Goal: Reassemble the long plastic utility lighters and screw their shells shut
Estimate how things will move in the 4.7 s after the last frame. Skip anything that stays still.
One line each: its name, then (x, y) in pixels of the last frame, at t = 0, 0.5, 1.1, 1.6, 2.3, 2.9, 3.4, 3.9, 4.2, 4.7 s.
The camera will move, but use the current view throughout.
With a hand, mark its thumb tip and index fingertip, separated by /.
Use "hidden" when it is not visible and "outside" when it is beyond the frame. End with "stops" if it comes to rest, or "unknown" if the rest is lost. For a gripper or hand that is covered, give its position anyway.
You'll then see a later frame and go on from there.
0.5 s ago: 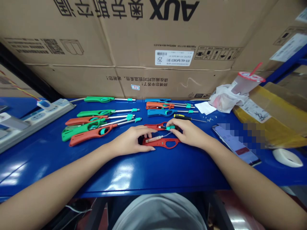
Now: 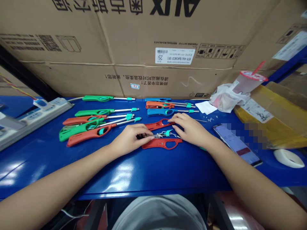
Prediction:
red lighter shell half (base): (161, 144) (160, 143) (166, 152) stops
red lighter shell half (cover): (157, 125) (157, 125) (163, 142) (164, 139) (163, 131) (159, 125) stops
lighter mechanism with metal tube and wires: (170, 135) (173, 135) (177, 133) (173, 125) (168, 121) (168, 119) (171, 119) (173, 118) (173, 116) (174, 138)
green plastic lighter trigger: (167, 133) (168, 134) (168, 129) (165, 125) (166, 119) (167, 134) stops
left hand: (154, 137)/(155, 136) (154, 146)/(155, 140) (157, 149)/(155, 138) (155, 152)/(158, 145) (154, 142)/(159, 136) (154, 140)/(157, 133) (154, 136)/(155, 131) (153, 121)/(152, 119) (155, 119)/(152, 117) (152, 142)/(152, 140)
right hand: (174, 126)/(168, 125) (177, 132)/(177, 132) (196, 142)/(192, 140) (190, 126)/(188, 127) (170, 118)/(169, 119) (172, 133)/(169, 133) (181, 121)/(179, 122) (183, 121)/(184, 122) (184, 121)/(184, 121) (189, 141)/(190, 141)

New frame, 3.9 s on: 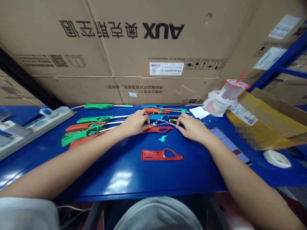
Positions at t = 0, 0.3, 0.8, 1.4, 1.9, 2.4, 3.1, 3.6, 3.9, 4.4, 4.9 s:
red lighter shell half (base): (161, 155) (161, 155) (161, 155) (160, 155) (153, 147) stops
lighter mechanism with metal tube and wires: (168, 123) (168, 121) (168, 142) (170, 142) (159, 142) (163, 139) (163, 136) (163, 137) (163, 138) stops
green plastic lighter trigger: (163, 139) (163, 139) (163, 139) (176, 133) hidden hidden hidden hidden hidden hidden hidden
left hand: (150, 126)/(148, 124) (151, 124)/(148, 123) (148, 146)/(148, 144) (149, 161)/(148, 152) (145, 143)/(146, 140) (148, 142)/(147, 138) (148, 140)/(147, 138) (146, 140)/(149, 138) (148, 144)/(148, 139) (146, 142)/(149, 141) (146, 140)/(150, 138)
right hand: (177, 126)/(178, 126) (178, 125)/(178, 126) (182, 144)/(183, 144) (180, 132)/(182, 133) (160, 144)/(160, 143) (163, 143)/(164, 137) (169, 136)/(168, 135) (168, 139)/(169, 138) (166, 136)/(165, 137) (163, 135)/(164, 138) (162, 134)/(165, 136)

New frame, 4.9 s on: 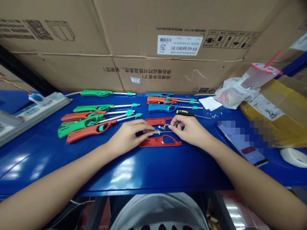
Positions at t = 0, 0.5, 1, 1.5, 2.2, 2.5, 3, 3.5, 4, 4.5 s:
red lighter shell half (base): (159, 142) (159, 142) (159, 142) (156, 136) (156, 134) (156, 135) (156, 134) (156, 138) stops
lighter mechanism with metal tube and wires: (167, 130) (164, 135) (173, 132) (172, 133) (174, 133) (174, 134) (174, 134) (168, 134) (168, 133) (171, 130)
left hand: (152, 134)/(156, 131) (151, 134)/(157, 132) (152, 146)/(153, 138) (152, 140)/(153, 134) (151, 140)/(153, 134) (152, 140)/(153, 133) (152, 139)/(154, 134) (152, 131)/(155, 128) (153, 132)/(154, 129) (154, 132)/(157, 130)
right hand: (169, 127)/(172, 129) (167, 139)/(166, 138) (182, 133)/(184, 133) (179, 133)/(180, 135) (181, 132)/(180, 136) (181, 133)/(179, 137) (181, 134)/(181, 138) (171, 135)/(168, 133) (171, 134)/(171, 135) (174, 130)/(171, 128)

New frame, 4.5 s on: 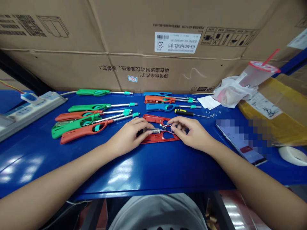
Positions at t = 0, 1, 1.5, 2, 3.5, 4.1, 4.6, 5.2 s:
lighter mechanism with metal tube and wires: (169, 130) (168, 133) (174, 138) (171, 138) (173, 139) (166, 139) (167, 142) (165, 139)
left hand: (152, 132)/(155, 130) (150, 141)/(155, 139) (150, 142)/(154, 141) (148, 140)/(152, 138) (150, 141)/(155, 138) (150, 138)/(155, 131) (154, 136)/(157, 136) (154, 137)/(158, 130)
right hand: (172, 129)/(169, 127) (170, 133)/(164, 130) (182, 140)/(182, 138) (180, 139)/(173, 140) (175, 130)/(170, 129) (165, 133)/(163, 134) (168, 134)/(167, 135) (161, 134)/(159, 134)

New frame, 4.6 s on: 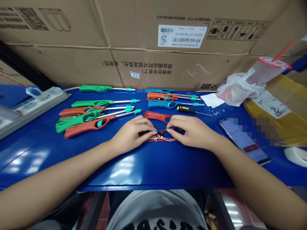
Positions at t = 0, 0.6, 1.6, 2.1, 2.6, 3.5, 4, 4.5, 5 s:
lighter mechanism with metal tube and wires: (168, 139) (166, 136) (168, 137) (167, 136) (166, 137) (167, 137) (174, 137) (176, 138) (177, 140)
left hand: (155, 133)/(158, 133) (155, 134)/(160, 126) (154, 140)/(158, 136) (154, 139)/(161, 138) (153, 140)/(157, 135) (155, 140)/(161, 141) (153, 133)/(160, 128) (157, 130)/(160, 129) (158, 134)/(161, 131)
right hand: (169, 131)/(169, 132) (162, 131)/(160, 131) (170, 140)/(169, 138) (170, 138)/(168, 139) (171, 137)/(167, 138) (170, 137)/(168, 139) (178, 126)/(177, 127) (182, 126)/(183, 123) (182, 122)/(178, 120)

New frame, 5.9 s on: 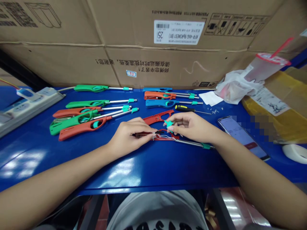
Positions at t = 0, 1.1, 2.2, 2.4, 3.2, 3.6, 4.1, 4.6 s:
green plastic lighter trigger: (169, 125) (166, 135) (162, 133) (163, 133) stops
left hand: (156, 135)/(160, 132) (156, 136)/(159, 133) (156, 134)/(160, 131) (159, 144)/(162, 133) (157, 141)/(164, 133) stops
right hand: (167, 128)/(165, 127) (166, 139)/(166, 137) (162, 135)/(163, 131) (164, 134)/(165, 131) (168, 134)/(168, 132) (166, 132)/(167, 133) (166, 133)/(167, 135) (169, 135)/(166, 134)

